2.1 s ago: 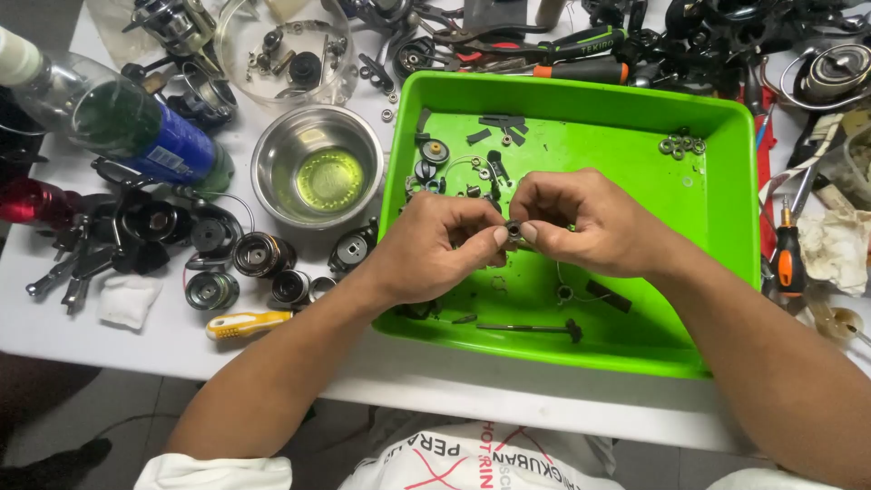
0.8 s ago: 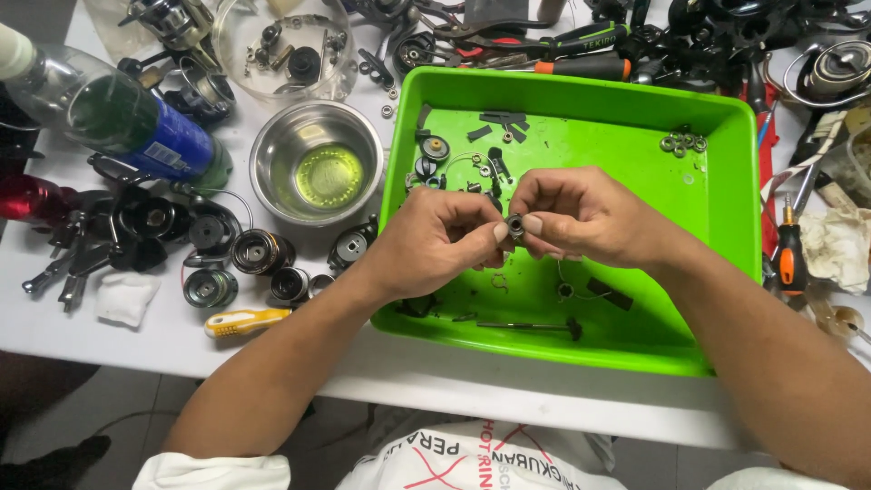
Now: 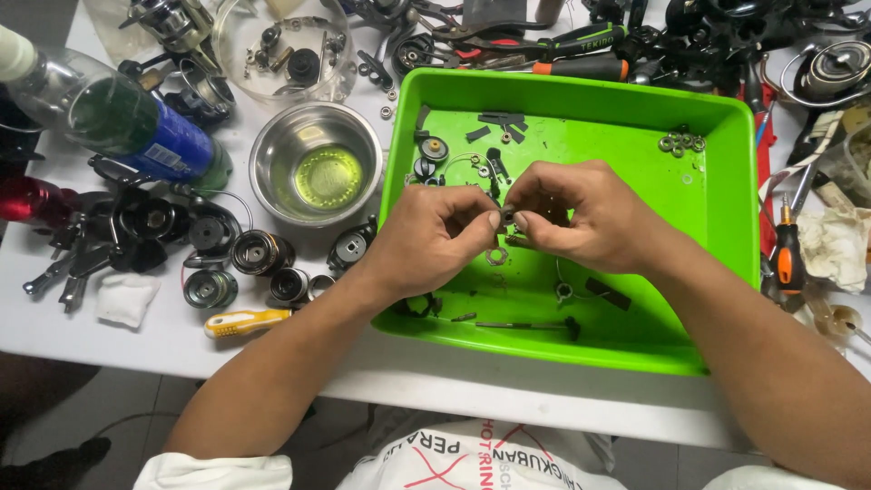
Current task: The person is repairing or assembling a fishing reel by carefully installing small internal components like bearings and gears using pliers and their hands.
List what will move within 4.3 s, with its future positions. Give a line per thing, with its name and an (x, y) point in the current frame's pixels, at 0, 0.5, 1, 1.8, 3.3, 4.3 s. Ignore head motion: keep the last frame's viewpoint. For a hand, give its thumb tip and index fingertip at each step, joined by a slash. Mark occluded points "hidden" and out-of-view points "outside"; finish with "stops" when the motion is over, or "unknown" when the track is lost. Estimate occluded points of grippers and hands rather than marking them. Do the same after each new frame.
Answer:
small metal bearing: (508, 215) (444, 152) hidden hidden (427, 118) (427, 118)
black drag knob with brass centre: (433, 148) (433, 148) (433, 148) (433, 148) (452, 121) (512, 110)
left hand: (502, 218)/(506, 234) (450, 171)/(444, 150) (483, 201)/(464, 182) (392, 119)/(373, 97) (412, 138)/(404, 131) (361, 107)/(371, 80)
right hand: (516, 220)/(510, 214) (546, 145)/(546, 159) (473, 193)/(483, 184) (444, 152)/(426, 129) (443, 136)/(480, 113) (480, 131)/(482, 116)

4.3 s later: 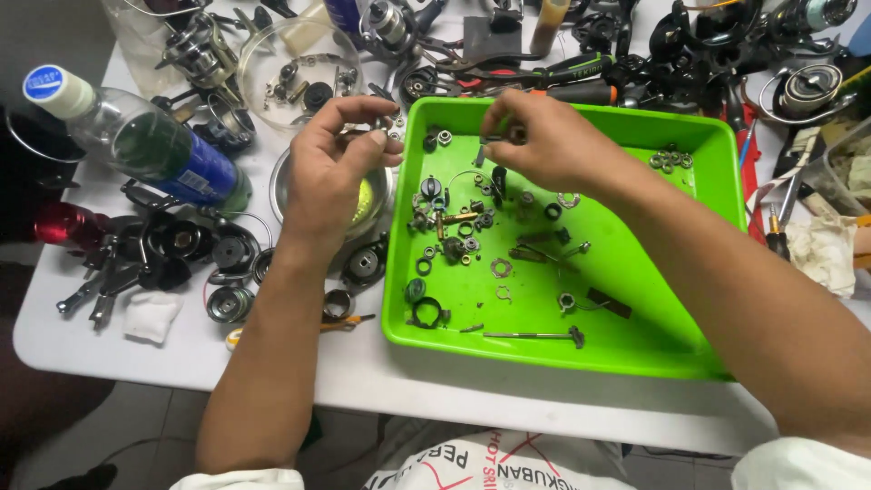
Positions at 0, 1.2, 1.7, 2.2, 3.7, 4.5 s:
black drag knob with brass centre: (516, 133) (382, 176) (360, 165) (425, 203) (412, 206) (383, 190)
small green round cap: (415, 289) (415, 289) (415, 289) hidden hidden (383, 157)
curved bail wire: (559, 269) (559, 269) (559, 269) (559, 269) (559, 269) (529, 206)
left hand: (381, 133)/(390, 109) (360, 112)/(385, 137) (353, 112)/(376, 123) (405, 129)/(457, 160) (418, 144)/(430, 174) (370, 124)/(394, 145)
right hand: (486, 153)/(488, 139) (380, 154)/(399, 115) (434, 198)/(429, 172) (433, 166)/(430, 121) (545, 251)/(547, 213) (539, 250)/(550, 234)

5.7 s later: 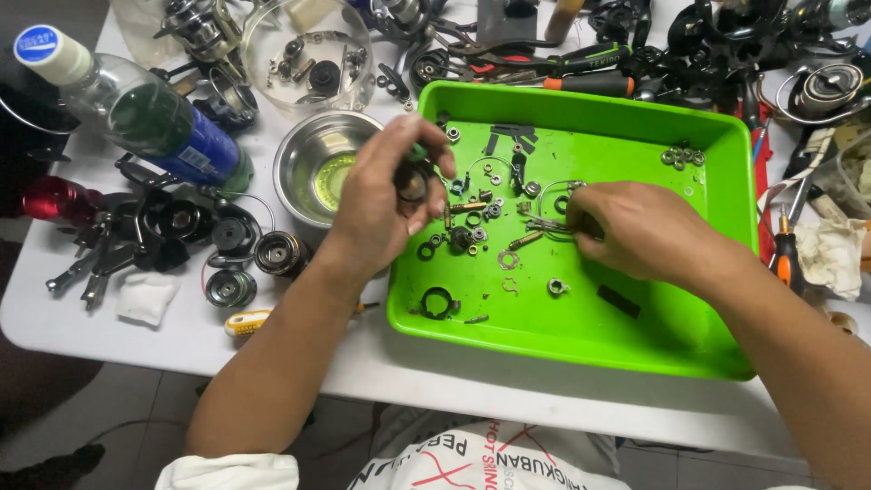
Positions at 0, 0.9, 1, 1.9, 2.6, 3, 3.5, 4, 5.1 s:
small green round cap: hidden hidden hidden hidden (510, 184) (491, 170) (262, 79) (245, 112) hidden
long steel reel shaft: (561, 229) (617, 235) (622, 225) (532, 205) (583, 185) (563, 185) (322, 97) (288, 131) hidden
left hand: (418, 122)/(440, 148) (525, 225)/(531, 237) (524, 224)/(536, 232) (535, 219)/(545, 204) (585, 198)/(589, 184) (558, 181)/(561, 172) (328, 76)/(325, 87) (299, 113)/(284, 134) (308, 135)/(303, 130)
right hand: (584, 239)/(580, 228) (658, 223)/(668, 226) (659, 228)/(671, 227) (543, 241)/(542, 232) (571, 211)/(568, 208) (583, 215)/(570, 189) (580, 204)/(579, 189) (392, 243)/(395, 209) (531, 212)/(535, 184)

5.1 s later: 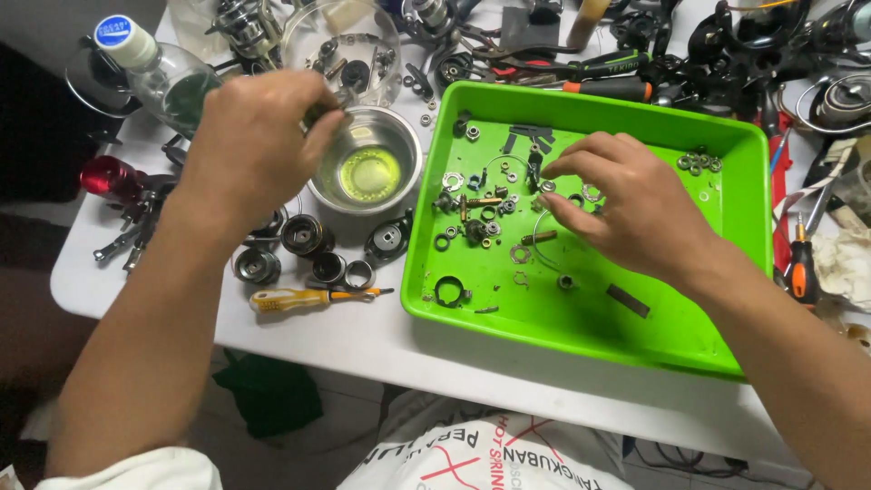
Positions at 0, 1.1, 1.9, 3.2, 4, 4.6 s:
left hand: (338, 123)/(334, 117) (400, 93)/(406, 99) (390, 94)/(400, 99) (401, 98)/(395, 112) (527, 285)/(539, 269) (566, 318)/(565, 302)
right hand: (543, 203)/(549, 177) (567, 217)/(569, 194) (568, 221)/(569, 197) (581, 230)/(580, 205) (563, 252)/(564, 238) (602, 193)/(603, 170)

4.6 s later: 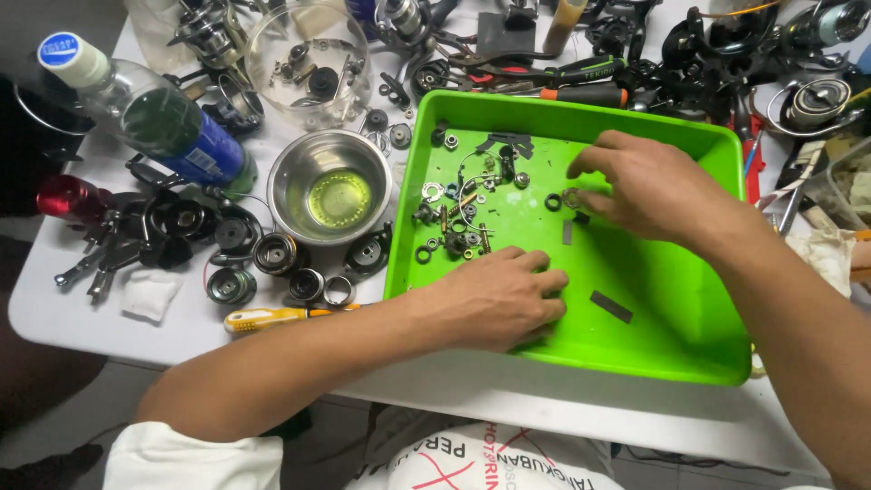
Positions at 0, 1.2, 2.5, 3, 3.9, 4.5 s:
curved bail wire: (461, 200) (461, 200) (461, 200) (480, 172) (516, 119) (414, 195)
left hand: (550, 327)/(549, 309) (472, 317)/(458, 290) (481, 296)/(463, 265) (444, 111)/(441, 131) (519, 108)/(503, 114) (409, 213)/(420, 168)
right hand: (582, 199)/(582, 176) (512, 260)/(496, 265) (524, 152)/(512, 133) (508, 153)/(510, 154) (553, 101)/(560, 108) (558, 162)/(572, 145)

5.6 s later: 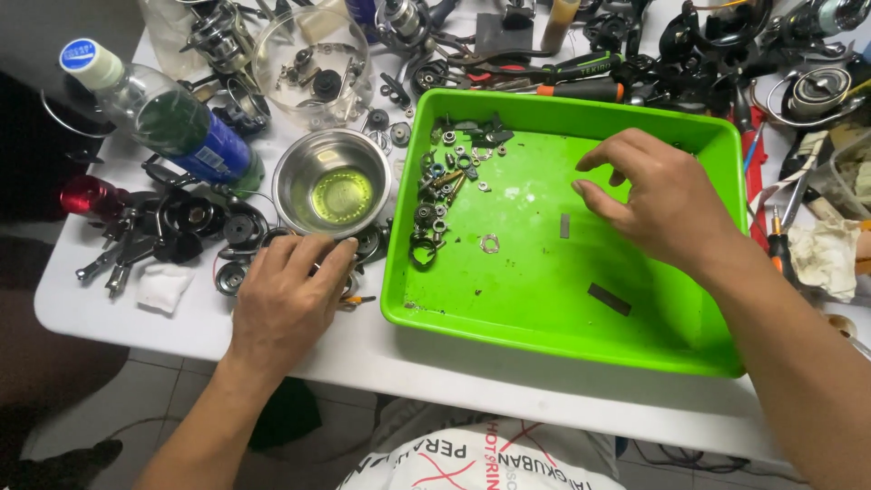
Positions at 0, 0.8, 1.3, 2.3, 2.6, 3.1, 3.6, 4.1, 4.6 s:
black gear on short spindle: (425, 215) (440, 194) (450, 181) (533, 190) (531, 192) (516, 193) (473, 200) stops
left hand: (337, 260)/(350, 242) (415, 209)/(416, 188) (433, 137)/(431, 125) (538, 212)/(533, 178) (536, 214)/(530, 181) (439, 135)/(426, 99) (410, 119)/(408, 100) (402, 115)/(404, 102) (400, 112)/(404, 108)
right hand: (579, 191)/(587, 170) (432, 215)/(433, 198) (458, 186)/(463, 174) (550, 198)/(549, 181) (547, 198)/(547, 183) (526, 200)/(531, 184) (476, 203)/(487, 178) (433, 182)/(440, 176) (450, 164)/(456, 158)

